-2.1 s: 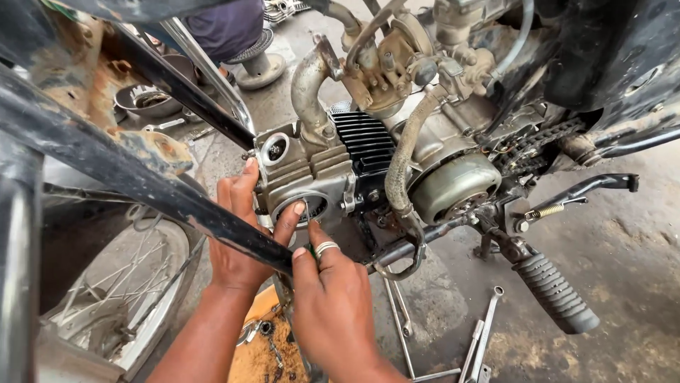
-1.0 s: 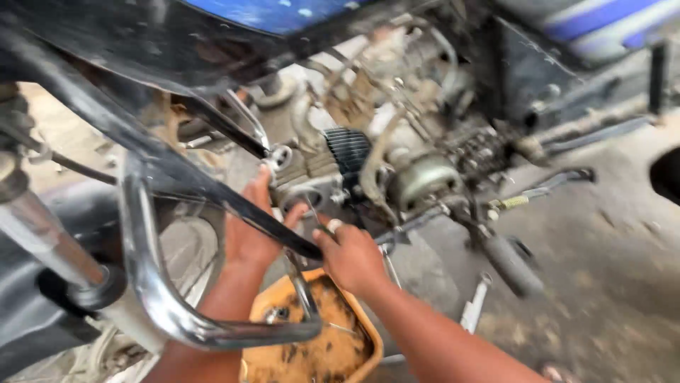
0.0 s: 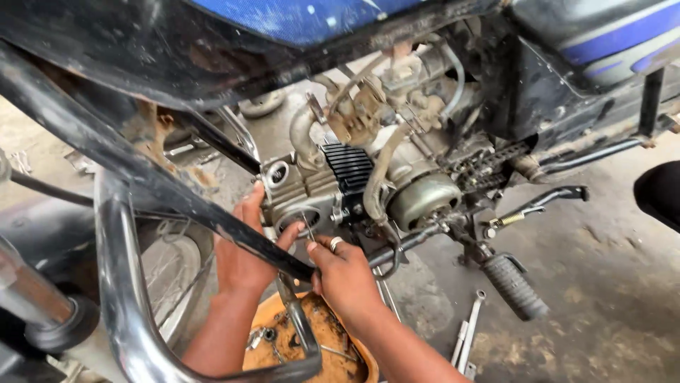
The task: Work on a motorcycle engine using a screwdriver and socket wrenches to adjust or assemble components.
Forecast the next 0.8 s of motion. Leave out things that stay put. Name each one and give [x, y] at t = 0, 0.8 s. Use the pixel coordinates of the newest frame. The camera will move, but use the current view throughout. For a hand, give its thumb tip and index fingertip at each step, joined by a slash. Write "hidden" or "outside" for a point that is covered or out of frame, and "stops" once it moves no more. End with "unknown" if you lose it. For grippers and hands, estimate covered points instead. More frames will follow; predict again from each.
green-handled screwdriver: [311, 236] [343, 294]
right hand: [311, 245]/[303, 248] [343, 310]/[346, 302]

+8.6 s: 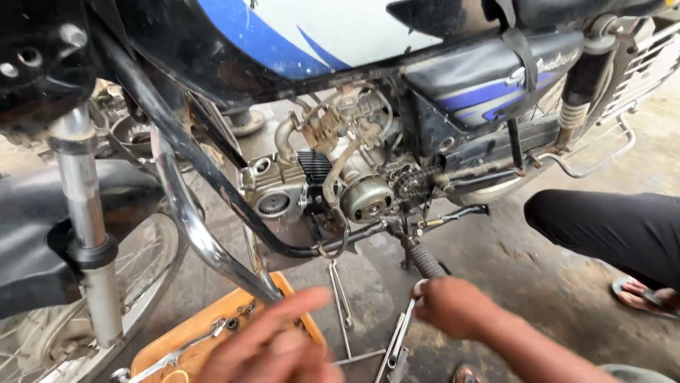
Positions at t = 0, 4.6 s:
T-handle socket wrench: [341, 316] [366, 300]
left hand: [291, 334]/[309, 305] [314, 218]/[318, 223]
right hand: [415, 316]/[417, 305] [418, 357]/[400, 356]

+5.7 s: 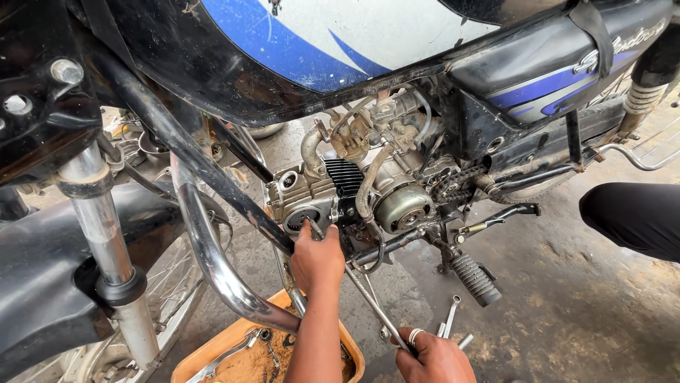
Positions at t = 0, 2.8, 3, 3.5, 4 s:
T-handle socket wrench: [367, 296] [353, 313] [347, 310] [357, 308] [360, 303]
left hand: [335, 228]/[304, 221] [345, 279]/[350, 303] [346, 280]/[350, 300] [345, 270]/[349, 294] [343, 265]/[348, 289]
right hand: [405, 353]/[398, 341] [412, 361]/[400, 358] [415, 364]/[417, 357] [401, 376]/[410, 370] [415, 358]/outside

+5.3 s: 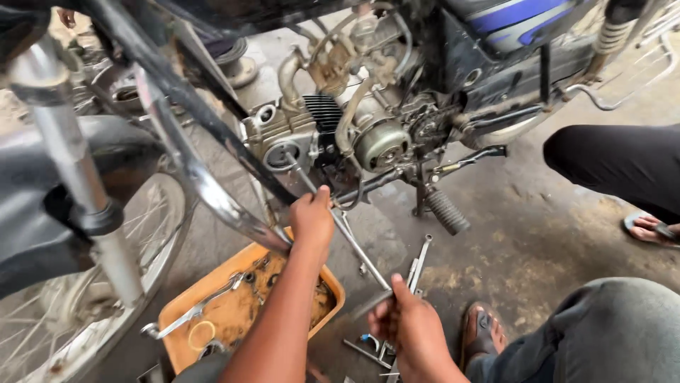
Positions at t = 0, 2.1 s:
left hand: [323, 192]/[328, 211] [331, 203]/[337, 226]
right hand: [400, 285]/[384, 309] [396, 296]/[406, 280]

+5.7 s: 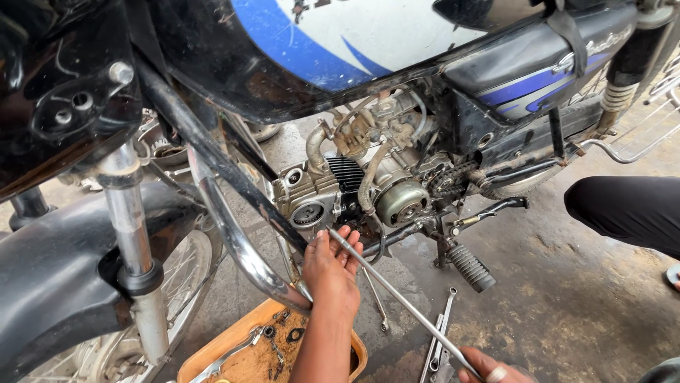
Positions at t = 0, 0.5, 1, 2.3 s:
T-handle socket wrench: [402, 300] [384, 280] [383, 282] [361, 283]
left hand: [323, 234]/[329, 231] [344, 226]/[309, 220] [348, 229]/[309, 219] [369, 288]/[378, 299]

